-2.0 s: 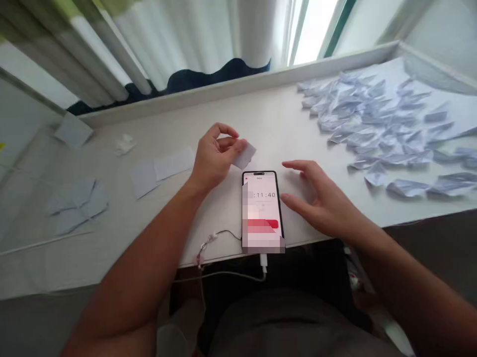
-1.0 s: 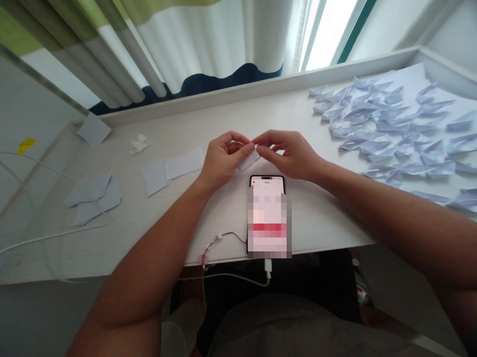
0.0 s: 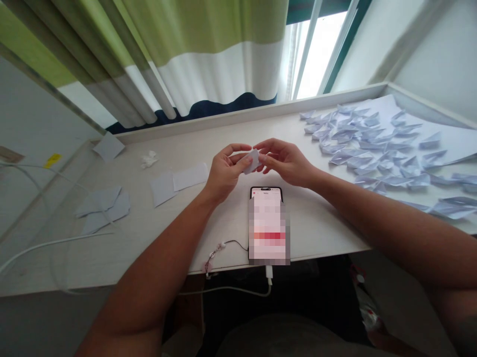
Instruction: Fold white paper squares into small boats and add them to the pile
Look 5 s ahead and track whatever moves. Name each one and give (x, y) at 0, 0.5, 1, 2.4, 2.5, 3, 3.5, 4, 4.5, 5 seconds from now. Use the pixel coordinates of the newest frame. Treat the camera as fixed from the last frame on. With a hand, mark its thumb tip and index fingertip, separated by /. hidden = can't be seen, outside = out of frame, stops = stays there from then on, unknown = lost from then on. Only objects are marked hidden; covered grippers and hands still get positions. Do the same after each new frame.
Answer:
small white folded paper: (252, 161) (256, 162) (264, 162) (257, 161) (257, 160) (257, 154) (259, 150) (262, 152) (261, 154) (256, 159)
left hand: (258, 155)/(251, 151) (261, 157)/(256, 156) (269, 165)/(254, 161) (259, 155)/(255, 156) (258, 159)/(252, 154) (261, 162)/(251, 154) (266, 163)/(259, 162) (265, 159)/(260, 166) (263, 159)/(257, 166) (256, 153)/(249, 155)
right hand: (256, 159)/(252, 153) (254, 159)/(254, 160) (256, 161)/(259, 165) (260, 159)/(255, 165) (258, 161)/(250, 163) (254, 162)/(254, 161) (256, 160)/(264, 152) (257, 158)/(266, 141) (255, 157)/(258, 154) (256, 157)/(263, 158)

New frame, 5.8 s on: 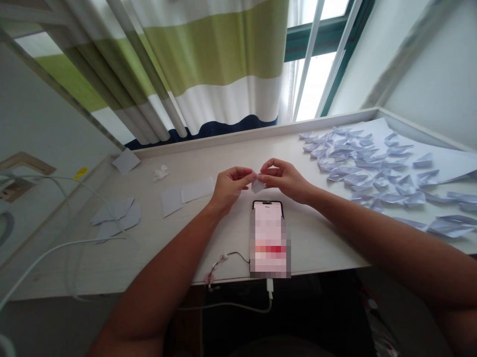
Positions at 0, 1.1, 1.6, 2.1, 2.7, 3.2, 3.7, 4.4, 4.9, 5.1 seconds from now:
small white folded paper: (257, 183) (261, 170) (261, 166) (260, 170) (260, 169) (265, 171) (255, 172) (254, 174) stops
left hand: (260, 173)/(253, 174) (259, 171)/(254, 169) (263, 171)/(255, 170) (267, 180)/(263, 181) (263, 171)/(264, 181) (264, 172)/(262, 182) (258, 171)/(253, 166) (259, 174)/(255, 170) (257, 175)/(248, 174) (259, 173)/(253, 174)
right hand: (256, 178)/(261, 174) (257, 174)/(256, 172) (259, 171)/(261, 172) (256, 174)/(260, 177) (256, 173)/(260, 172) (258, 174)/(263, 180) (258, 171)/(257, 177) (254, 180)/(252, 178) (252, 180)/(262, 178) (253, 180)/(262, 178)

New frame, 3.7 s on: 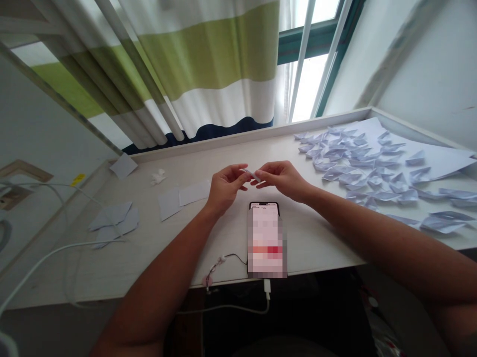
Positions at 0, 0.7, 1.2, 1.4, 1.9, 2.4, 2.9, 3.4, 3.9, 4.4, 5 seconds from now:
small white folded paper: (251, 175) (250, 176) (250, 179) (250, 180) (251, 185) (246, 176) (251, 175) (252, 177) (251, 177) (252, 174) (254, 176)
left hand: (254, 173)/(249, 168) (255, 176)/(251, 172) (253, 176)/(244, 176) (255, 175)/(250, 176) (256, 176)/(245, 177) (257, 185)/(252, 168) (256, 178)/(252, 168) (253, 173)/(254, 172) (255, 181)/(256, 170) (255, 177)/(252, 175) (256, 175)/(250, 180)
right hand: (253, 173)/(253, 179) (250, 183)/(248, 180) (248, 182)/(258, 179) (249, 182)/(258, 179) (251, 179)/(253, 180) (253, 180)/(252, 177) (252, 181)/(254, 174) (254, 180)/(252, 176) (254, 177)/(253, 174) (253, 176)/(255, 178) (254, 174)/(254, 168)

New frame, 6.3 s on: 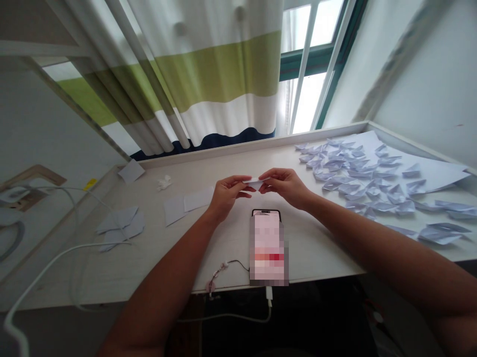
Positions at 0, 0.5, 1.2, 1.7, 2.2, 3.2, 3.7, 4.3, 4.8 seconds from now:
small white folded paper: (254, 183) (256, 186) (255, 182) (251, 182) (250, 177) (248, 184) (250, 185) (252, 171) (250, 171)
left hand: (252, 181)/(251, 180) (258, 187)/(252, 178) (251, 184)/(251, 184) (259, 183)/(252, 178) (258, 180)/(248, 173) (257, 186)/(253, 180) (259, 185)/(254, 185) (250, 177)/(244, 175) (248, 176)/(243, 168)

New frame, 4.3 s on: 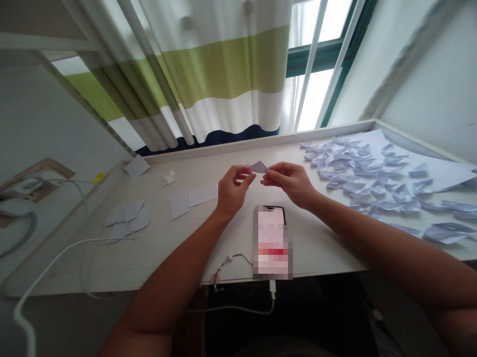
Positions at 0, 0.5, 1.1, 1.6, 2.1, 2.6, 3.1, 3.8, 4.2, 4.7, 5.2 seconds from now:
small white folded paper: (258, 168) (256, 168) (257, 168) (257, 169) (258, 168) (259, 169) (258, 171) (258, 170) (260, 171) (259, 171) (262, 179)
left hand: (256, 174)/(250, 171) (254, 172)/(249, 165) (254, 170)/(248, 169) (253, 168)/(247, 171) (255, 171)/(245, 170) (256, 172)/(250, 171) (256, 173)/(250, 177) (254, 172)/(246, 170) (257, 174)/(253, 172) (257, 177)/(254, 179) (259, 181)/(261, 177)

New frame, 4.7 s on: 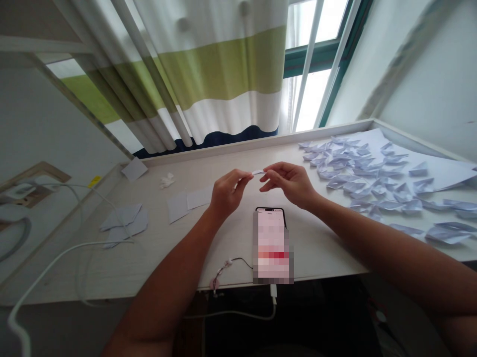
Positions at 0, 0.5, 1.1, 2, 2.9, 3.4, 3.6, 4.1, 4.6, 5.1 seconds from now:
small white folded paper: (258, 173) (260, 180) (264, 180) (259, 178) (259, 172) (258, 177) (259, 178) (257, 176) (262, 176) (254, 182)
left hand: (255, 178)/(252, 181) (258, 182)/(260, 178) (264, 181)/(262, 180) (258, 180)/(255, 173) (254, 172)/(253, 178) (255, 183)/(253, 177) (258, 182)/(253, 185) (256, 182)/(256, 184) (264, 184)/(260, 174) (255, 176)/(255, 173)
right hand: (265, 174)/(264, 174) (260, 180)/(262, 180) (262, 178)/(262, 183) (261, 180)/(261, 175) (264, 172)/(266, 172) (261, 176)/(262, 177) (262, 176)/(263, 176) (260, 177)/(260, 175) (260, 181)/(259, 175) (258, 184)/(248, 177)

